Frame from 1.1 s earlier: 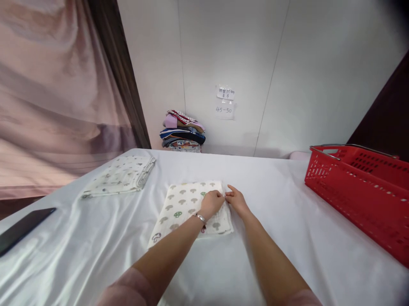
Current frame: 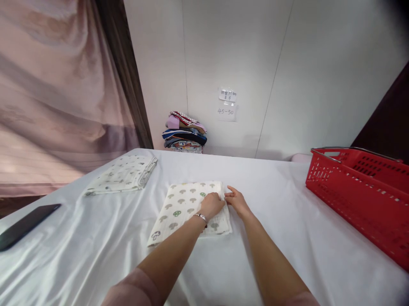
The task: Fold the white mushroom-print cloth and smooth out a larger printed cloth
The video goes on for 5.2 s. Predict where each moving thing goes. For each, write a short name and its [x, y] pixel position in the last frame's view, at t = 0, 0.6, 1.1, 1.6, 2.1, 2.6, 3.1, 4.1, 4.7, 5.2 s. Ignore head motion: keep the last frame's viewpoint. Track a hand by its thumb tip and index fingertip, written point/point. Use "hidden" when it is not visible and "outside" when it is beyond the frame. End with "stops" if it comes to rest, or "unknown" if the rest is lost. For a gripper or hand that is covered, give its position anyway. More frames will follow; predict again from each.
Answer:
left hand: [221, 202]/[220, 204] [219, 202]/[220, 203] [222, 199]/[221, 202] [223, 201]/[222, 206] [220, 204]/[220, 195] [225, 212]/[225, 200] [225, 213]/[225, 202] [189, 213]/[188, 203] [178, 206]/[175, 196] [175, 203]/[171, 195]
right hand: [225, 199]/[227, 186] [225, 200]/[226, 187] [225, 195]/[226, 186] [224, 197]/[226, 186] [224, 197]/[226, 186] [218, 189]/[225, 177] [221, 188]/[226, 178] [222, 191]/[220, 178] [223, 191]/[221, 179] [185, 208]/[187, 192]

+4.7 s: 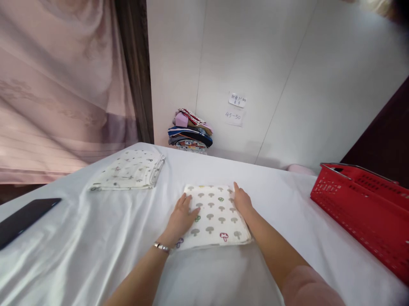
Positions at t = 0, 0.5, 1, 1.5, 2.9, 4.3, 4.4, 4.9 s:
left hand: [196, 209]/[190, 197] [192, 205]/[186, 196] [192, 206]/[185, 195] [192, 206]/[184, 196] [193, 207]/[185, 195] [249, 238]/[249, 232] [249, 240]/[250, 231] [252, 229]/[253, 231]
right hand: [238, 196]/[235, 183] [205, 211]/[205, 195] [223, 203]/[229, 193] [217, 198]/[224, 188] [242, 223]/[241, 211] [257, 233]/[256, 236] stops

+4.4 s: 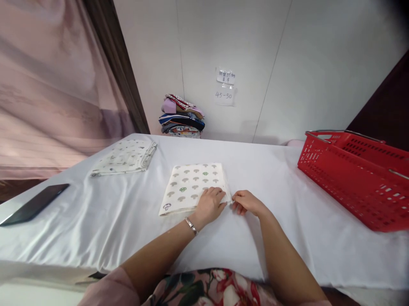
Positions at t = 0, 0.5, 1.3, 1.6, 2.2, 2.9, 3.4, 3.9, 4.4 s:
left hand: [224, 203]/[226, 197] [226, 195]/[227, 196] [231, 203]/[231, 201] [225, 205]/[230, 200] [215, 203]/[224, 200] [221, 200]/[225, 200] [227, 202]/[226, 200] [222, 193]/[222, 196] [222, 193]/[223, 194]

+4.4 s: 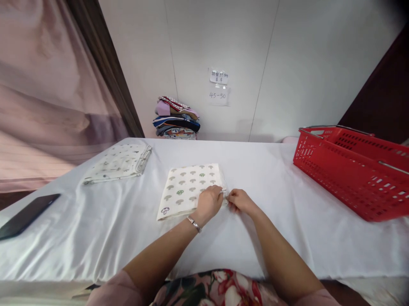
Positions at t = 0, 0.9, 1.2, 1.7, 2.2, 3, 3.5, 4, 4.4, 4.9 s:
left hand: [220, 194]/[221, 195] [219, 193]/[221, 191] [219, 193]/[222, 190] [221, 198]/[223, 199] [222, 201]/[224, 199] [218, 203]/[223, 202] [214, 204]/[219, 199] [181, 207]/[191, 200] [165, 217]/[178, 204] [187, 181]/[186, 174]
right hand: [226, 198]/[229, 201] [223, 195]/[227, 202] [223, 196]/[226, 200] [227, 198]/[231, 200] [230, 200]/[232, 200] [231, 193]/[230, 193] [216, 200]/[213, 188] [213, 210]/[209, 198] [211, 211]/[209, 199] [194, 183]/[197, 172]

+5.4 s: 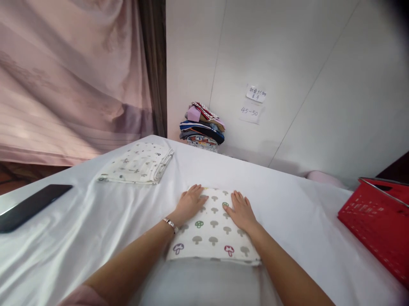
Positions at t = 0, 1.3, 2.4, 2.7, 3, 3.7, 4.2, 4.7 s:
white mushroom-print cloth: [214, 222] [213, 229] [207, 209] [207, 208] [208, 208] stops
left hand: [206, 197]/[204, 189] [202, 186]/[198, 191] [201, 189]/[197, 191] [201, 186]/[197, 187] [196, 184]/[192, 187] [195, 183]/[191, 185] [208, 195]/[207, 184] [209, 197]/[207, 184]
right hand: [225, 207]/[231, 194] [226, 190]/[229, 196] [224, 193]/[225, 197] [224, 187]/[227, 195] [218, 183]/[221, 190] unknown

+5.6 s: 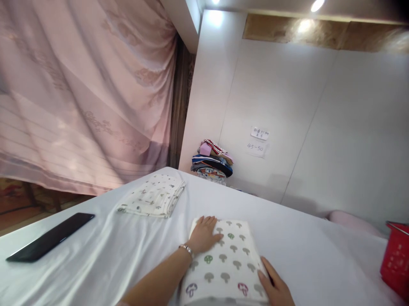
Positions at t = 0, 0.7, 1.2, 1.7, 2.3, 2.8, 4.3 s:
left hand: [221, 235]/[218, 220] [205, 251]/[194, 235] [198, 241]/[192, 236] [182, 282]/[187, 260] [181, 279]/[190, 254] [178, 278]/[190, 255] [229, 275]/[226, 255]
right hand: [261, 271]/[261, 261] [267, 279]/[265, 261] [269, 286]/[263, 269] outside/[249, 300] outside/[248, 297] outside/[248, 302] [259, 299]/outside

